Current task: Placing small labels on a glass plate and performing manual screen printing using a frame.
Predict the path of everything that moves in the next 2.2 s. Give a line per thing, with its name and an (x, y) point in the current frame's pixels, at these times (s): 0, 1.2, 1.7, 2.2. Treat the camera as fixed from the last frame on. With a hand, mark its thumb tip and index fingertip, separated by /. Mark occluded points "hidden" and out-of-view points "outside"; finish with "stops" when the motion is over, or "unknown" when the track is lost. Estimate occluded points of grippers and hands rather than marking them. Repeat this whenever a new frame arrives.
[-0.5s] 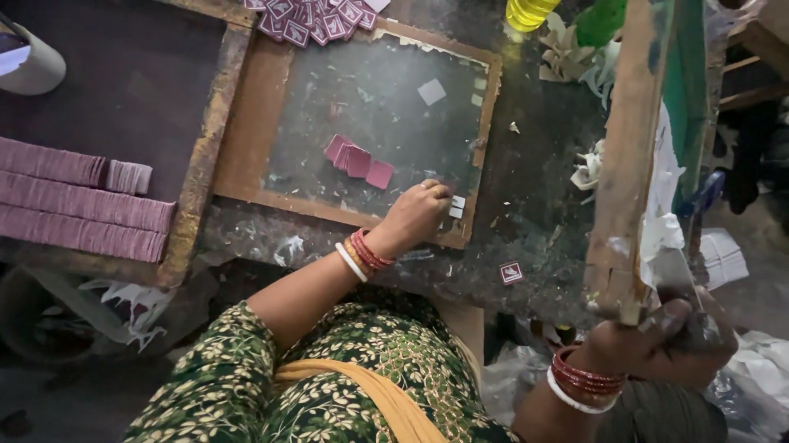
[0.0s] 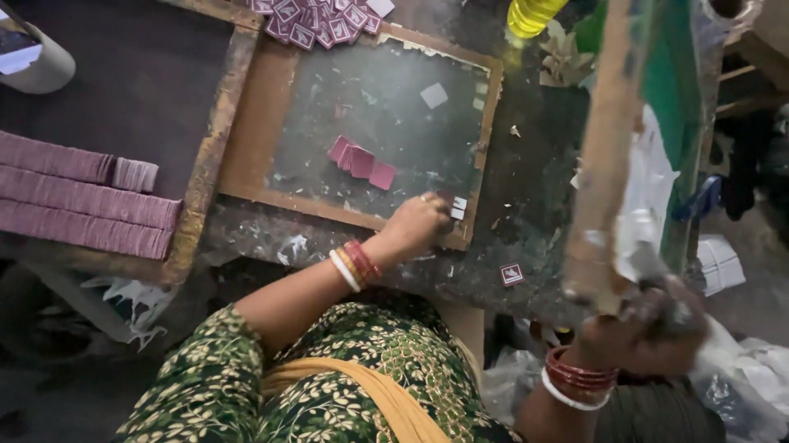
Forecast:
wooden screen printing frame with green mesh: (641, 154) (533, 177) (559, 162) (630, 150)
small ink-stained squeegee: (651, 267) (442, 202) (529, 289) (660, 279)
small maroon square label: (445, 198) hidden (432, 210) (391, 101)
left hand: (442, 234)/(446, 228) (396, 270)/(382, 246) (427, 289)/(440, 258) (384, 126)/(374, 126)
right hand: (651, 293)/(662, 284) (439, 200)/(434, 191) (513, 273)/(526, 261) (663, 315)/(681, 308)

